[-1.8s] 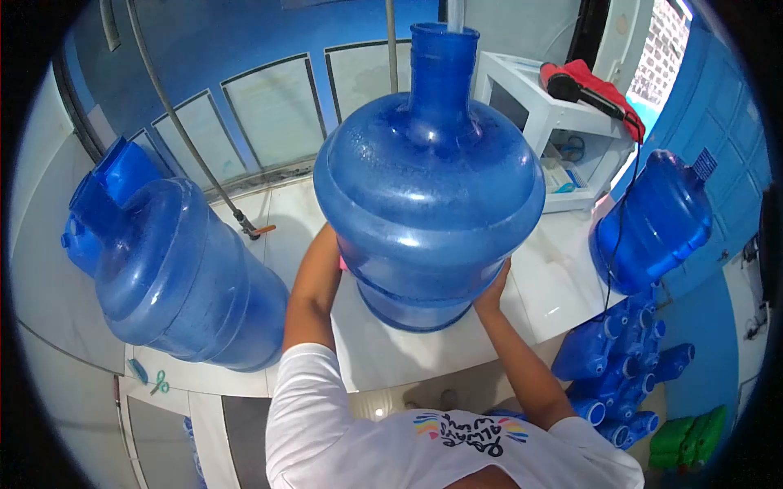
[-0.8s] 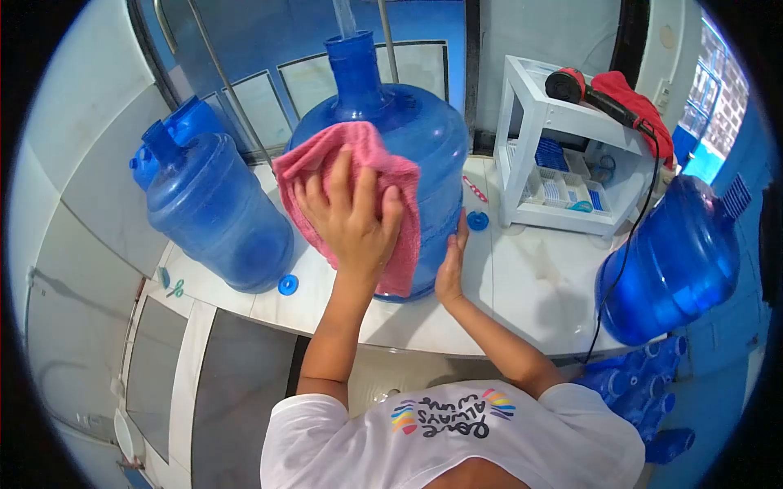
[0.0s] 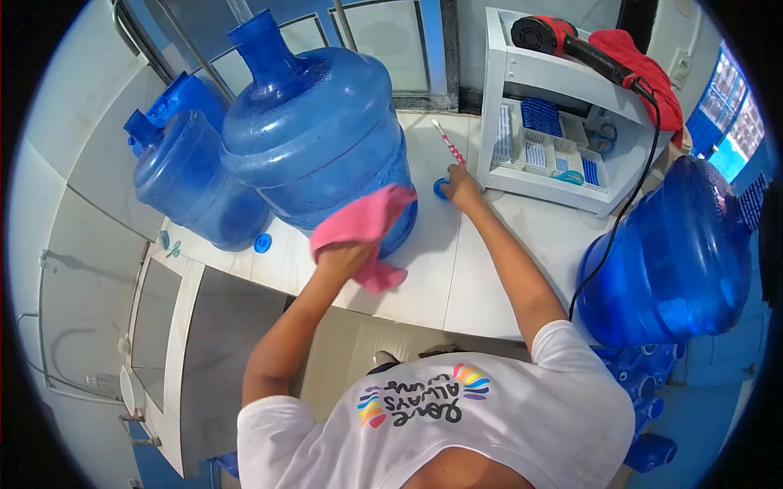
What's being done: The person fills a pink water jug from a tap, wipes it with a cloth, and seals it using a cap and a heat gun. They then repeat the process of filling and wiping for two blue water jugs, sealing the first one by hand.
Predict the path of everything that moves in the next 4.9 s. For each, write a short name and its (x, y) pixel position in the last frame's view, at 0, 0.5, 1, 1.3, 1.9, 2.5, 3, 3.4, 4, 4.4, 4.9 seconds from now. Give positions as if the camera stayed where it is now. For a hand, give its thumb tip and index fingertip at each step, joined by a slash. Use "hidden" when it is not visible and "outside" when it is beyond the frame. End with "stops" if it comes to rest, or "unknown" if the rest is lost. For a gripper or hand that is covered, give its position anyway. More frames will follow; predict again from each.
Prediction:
pink cloth: (365, 230) (282, 241) (301, 225) (316, 212) (363, 177) (396, 234) (311, 244) (303, 242) (290, 238) (277, 245) (235, 275)
round blue jug cap: (443, 188) (431, 211) (430, 211) (428, 214) (469, 261) (471, 268) (468, 270) (468, 271) (467, 270) (450, 265) (337, 268)
left hand: (367, 236)/(376, 216) (249, 188)/(236, 176) unknown
right hand: (446, 185)/(453, 172) (435, 214)/(436, 205) (436, 218)/(436, 213) (433, 213)/(436, 210) (476, 260)/(475, 255) (473, 268)/(476, 266) (470, 273)/(480, 270) (470, 275)/(478, 268) (475, 272)/(479, 266) (455, 267)/(457, 264) (349, 270)/(353, 266)

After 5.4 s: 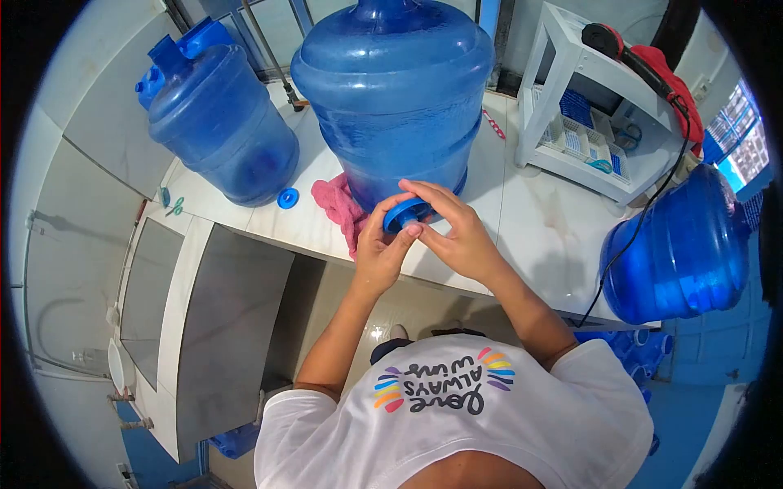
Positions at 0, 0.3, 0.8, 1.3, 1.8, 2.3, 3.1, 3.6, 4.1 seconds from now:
round blue jug cap: (407, 216) (420, 217) (429, 207) (416, 202) (361, 239) (344, 232) (311, 149) (304, 147) (301, 192)
left hand: (420, 223)/(413, 197) (429, 221)/(416, 194) (434, 219)/(420, 188) (423, 209)/(415, 188) (359, 239)/(364, 233) (338, 228)/(346, 223) (304, 144)/(308, 142) (298, 141)/(303, 139) (294, 186)/(305, 180)
right hand: (417, 223)/(412, 186) (425, 223)/(419, 188) (431, 214)/(420, 184) (420, 208)/(408, 183) (358, 243)/(353, 233) (386, 233)/(373, 227) unknown

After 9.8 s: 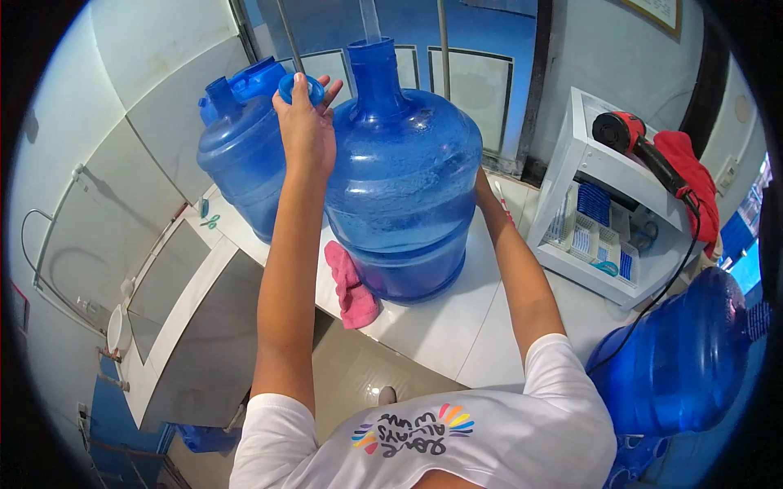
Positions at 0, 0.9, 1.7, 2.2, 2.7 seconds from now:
round blue jug cap: (301, 89) (299, 90) (300, 91) (300, 92) (311, 65)
left hand: (299, 74)/(300, 77) (299, 74)/(299, 79) (290, 77)/(299, 78) (272, 90)/(307, 79) (293, 53)/(313, 57)
right hand: (460, 159)/(453, 161) (466, 165)/(461, 167) (465, 176)/(465, 176) (469, 198)/(471, 195) (480, 192)/(476, 192)

